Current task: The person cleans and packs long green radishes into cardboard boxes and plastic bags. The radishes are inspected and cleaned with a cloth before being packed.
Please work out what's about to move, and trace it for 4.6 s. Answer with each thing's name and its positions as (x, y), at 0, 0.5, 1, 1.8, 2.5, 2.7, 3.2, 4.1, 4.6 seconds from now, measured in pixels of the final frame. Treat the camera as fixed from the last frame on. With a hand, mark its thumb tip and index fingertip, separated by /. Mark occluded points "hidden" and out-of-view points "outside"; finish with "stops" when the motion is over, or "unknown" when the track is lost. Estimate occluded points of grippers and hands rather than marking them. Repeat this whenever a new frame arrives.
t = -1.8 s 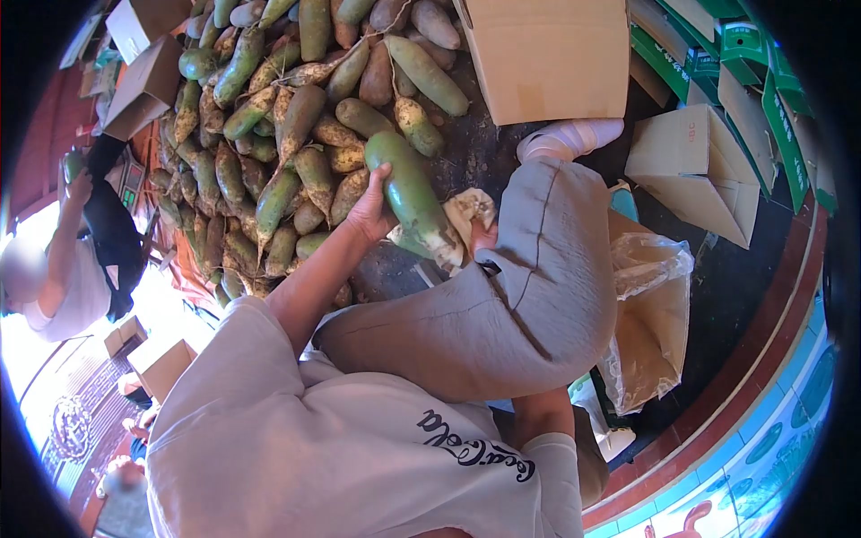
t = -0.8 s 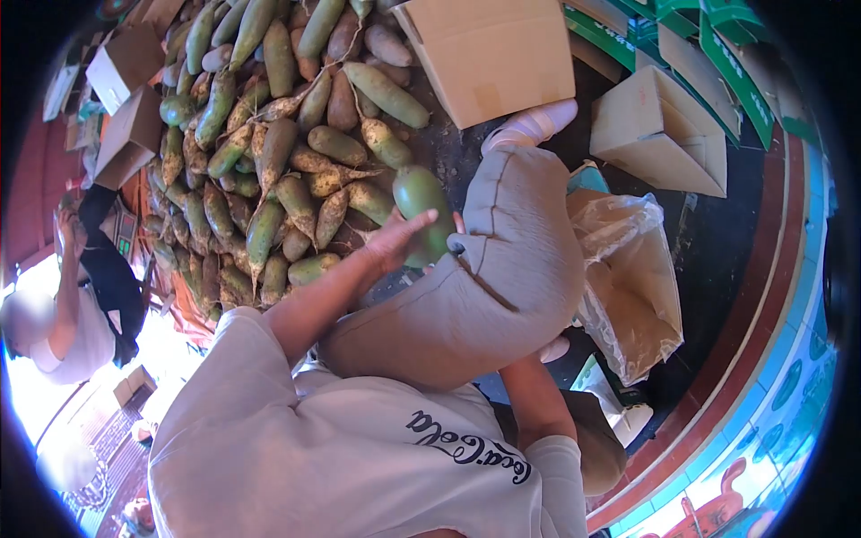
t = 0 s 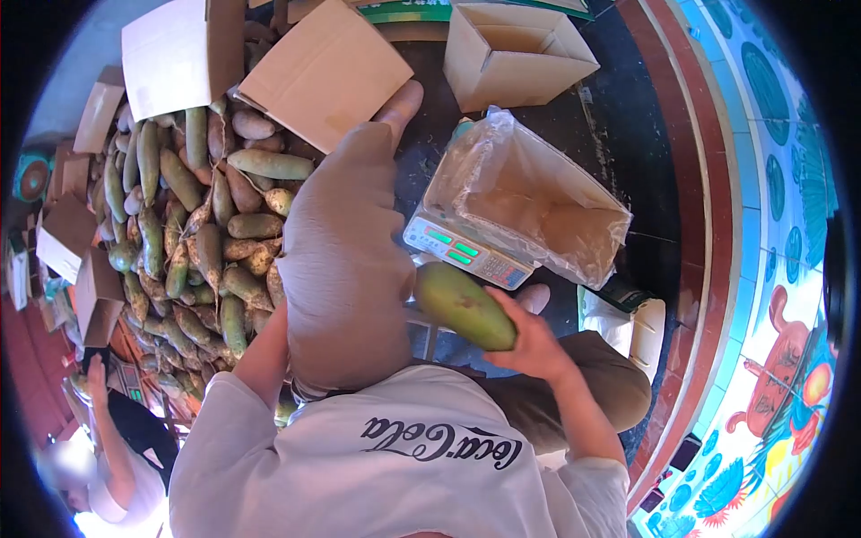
long green radish: (464, 307) (559, 217) (508, 193) (508, 193) hidden hidden hidden hidden hidden
left hand: (329, 260)/(338, 255) (245, 197)/(240, 183) (494, 259)/(515, 229) (500, 254)/(509, 239) stops
right hand: (488, 359)/(495, 288) (584, 258)/(588, 195) (526, 227)/(523, 174) (515, 206)/(513, 174) (518, 196)/(509, 190) stops

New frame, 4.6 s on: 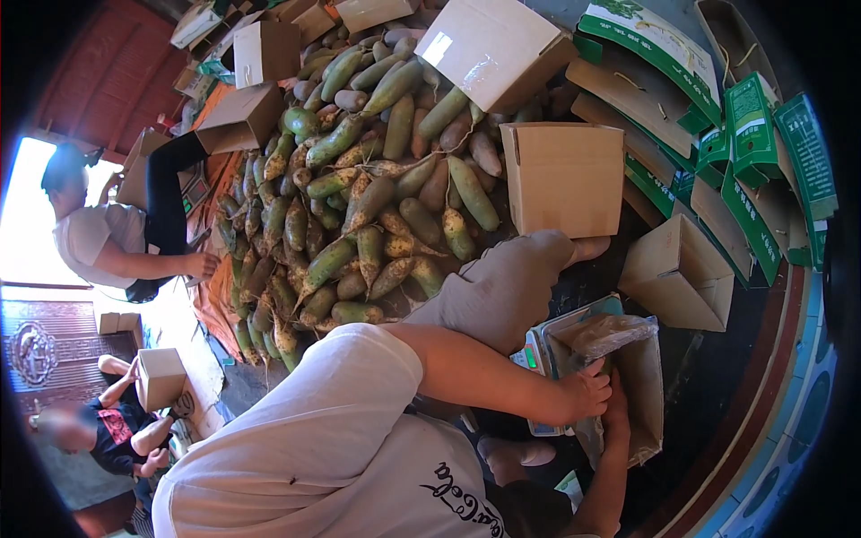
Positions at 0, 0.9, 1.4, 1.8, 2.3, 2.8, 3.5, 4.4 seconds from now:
thick green radish with dirt patches: (327, 264) (327, 264) (327, 264) (327, 264) (327, 264) (327, 264) (344, 256) (358, 153)
left hand: (577, 410)/(594, 405) (576, 411)/(593, 406) (579, 430)/(612, 415) (523, 304)/(537, 274) (352, 299)/(350, 286) (318, 303)/(310, 288) (342, 277)/(334, 244) (365, 156)/(321, 92)
right hand: (604, 379)/(602, 371) (602, 380)/(597, 379) (625, 415)/(638, 402) (604, 438)/(612, 425) (589, 445)/(607, 429) (586, 435)/(610, 422) (596, 427)/(615, 416) outside

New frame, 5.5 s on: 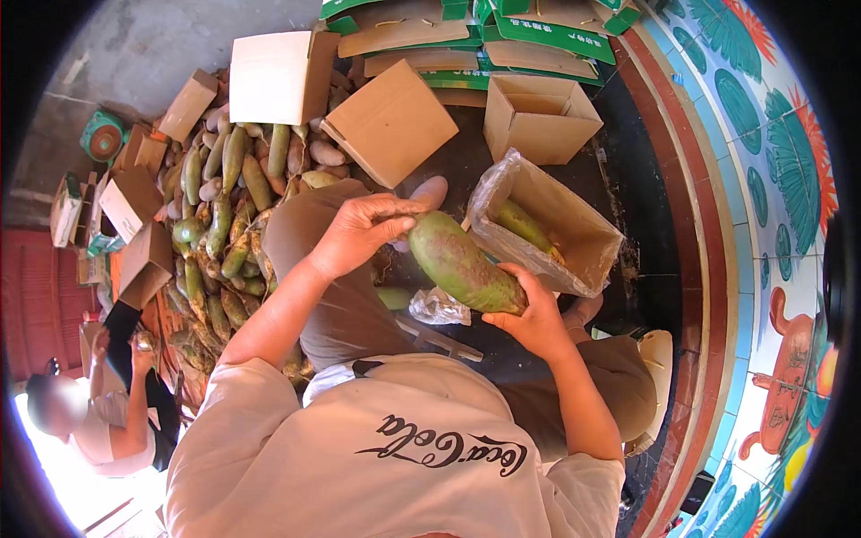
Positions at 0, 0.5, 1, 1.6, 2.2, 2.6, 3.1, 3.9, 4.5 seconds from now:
crumpled white cloth: (440, 307) (440, 307) (440, 307) (440, 307) (440, 307) (444, 306) (426, 265) (402, 256) (412, 248)
thick green radish with dirt patches: (464, 266) (452, 242) (433, 217) (457, 247) (405, 259) (394, 237) (401, 243) (388, 250) (400, 265)
left hand: (411, 224)/(426, 209) (404, 185)/(411, 184) (384, 163)/(390, 162) (406, 199)/(408, 197) (401, 253)/(390, 223) (387, 240)/(367, 215) (401, 245)/(388, 228) (394, 246)/(386, 241) (401, 239)/(392, 241)
right hand: (490, 317)/(505, 265) (477, 300)/(484, 257) (451, 272)/(468, 230) (487, 296)/(503, 250) (460, 297)/(463, 282) (436, 310)/(433, 300) (433, 279)/(434, 263) (410, 275)/(414, 252) (410, 265)/(417, 248)

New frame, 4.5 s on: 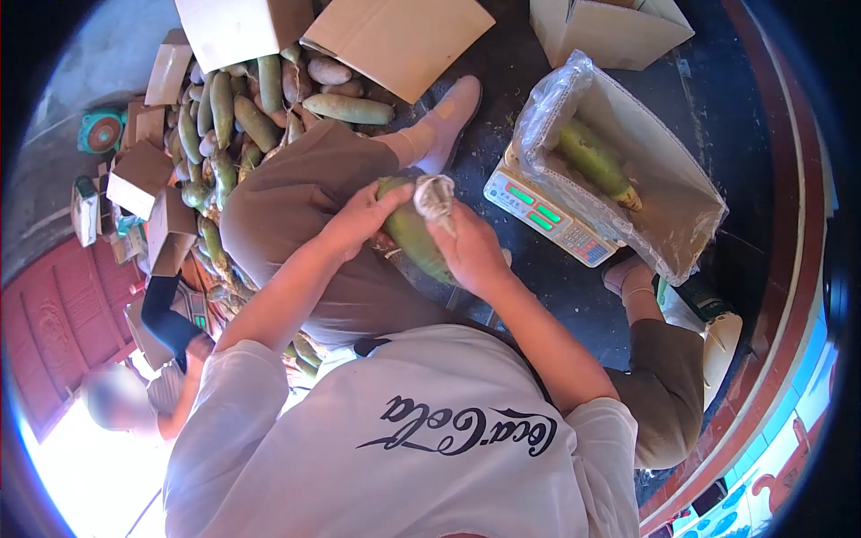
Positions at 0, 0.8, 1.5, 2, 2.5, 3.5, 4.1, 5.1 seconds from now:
crumpled white cloth: (435, 199) (443, 155) (477, 200) (472, 181) (477, 264) (477, 201) (488, 217) (518, 258)
thick green radish with dirt patches: (416, 231) (422, 207) (437, 209) (419, 189) (422, 191) (450, 210) (455, 219) (463, 223)
left hand: (415, 194)/(408, 189) (423, 198)/(408, 158) (412, 187)/(413, 150) (410, 174)/(399, 144) (407, 164)/(403, 133) (447, 221)/(439, 163) (442, 219)/(436, 159) (449, 232)/(444, 150)
right hand: (431, 228)/(443, 199) (440, 166)/(436, 157) (461, 204)/(456, 186) (473, 208)/(478, 182) (474, 248)/(469, 236) (474, 215)/(476, 191) (484, 224)/(479, 213) (517, 289)/(527, 261)

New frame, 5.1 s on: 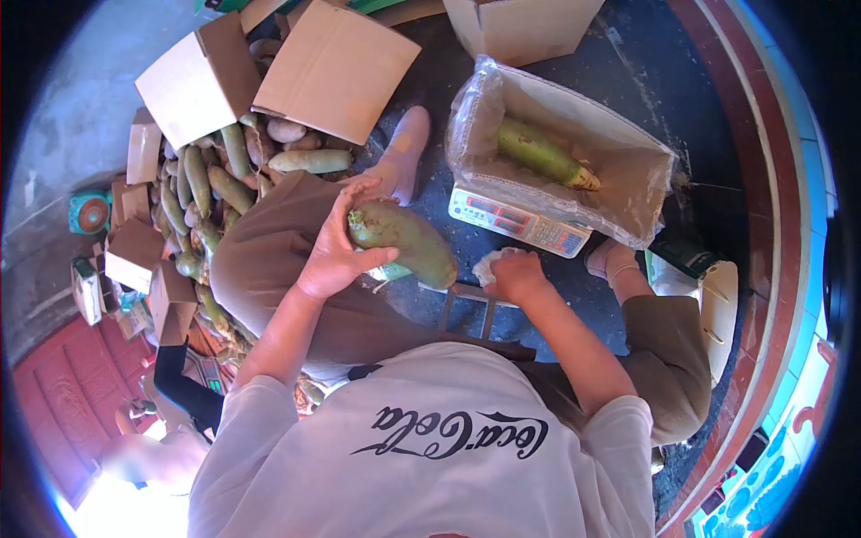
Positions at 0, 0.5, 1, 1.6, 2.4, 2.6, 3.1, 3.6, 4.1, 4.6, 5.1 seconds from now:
thick green radish with dirt patches: (404, 242) (482, 228) (560, 153) (512, 168) (521, 170) stops
left hand: (396, 253)/(378, 182) (403, 161)/(462, 162) (488, 208)/(506, 172) (478, 194)/(496, 181) (489, 201)/(498, 181) (349, 185)/(350, 138) (267, 264)/(269, 258) (325, 315)/(322, 314) (330, 326)/(327, 323) (306, 295)/(288, 297) (284, 288)/(278, 291)
right hand: (492, 294)/(497, 266) (517, 294)/(531, 194) (593, 188)/(589, 135) (545, 190)/(540, 164) (552, 187)/(556, 169) (599, 170)/(605, 163) (655, 269)/(654, 286) (505, 283)/(508, 261) (531, 317)/(543, 317) (526, 306)/(533, 293) (526, 295)/(525, 275)

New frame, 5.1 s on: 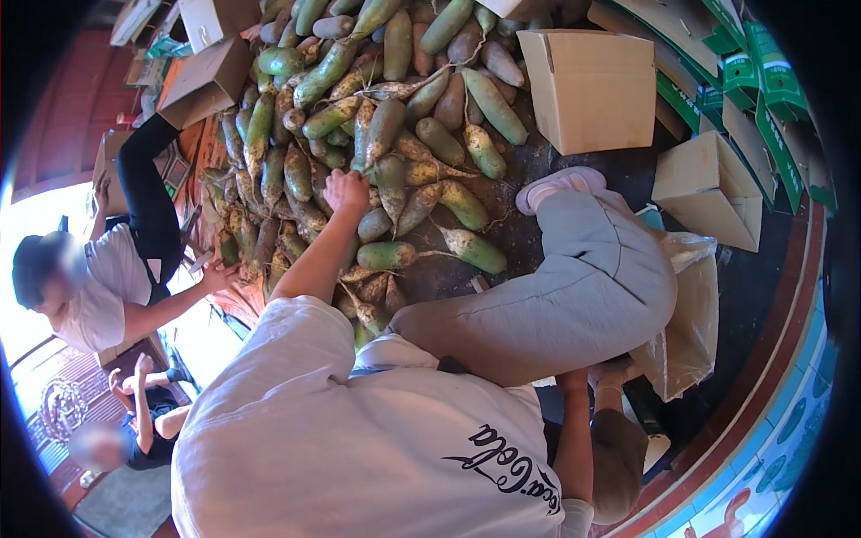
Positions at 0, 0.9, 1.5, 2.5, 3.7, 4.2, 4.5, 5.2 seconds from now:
short green radish: (475, 250) (475, 250) (475, 250) (505, 252) (531, 303) (614, 369) (732, 350) (653, 298)
brownish green radish with long root: (383, 130) (428, 223) (408, 247) (462, 143) stops
left hand: (367, 179)/(356, 176) (408, 251)/(402, 250) (393, 229)/(388, 227) (492, 267)/(499, 241) (445, 263)/(441, 250) (457, 254)/(454, 242) (457, 244)/(455, 233) (441, 246)/(436, 237)

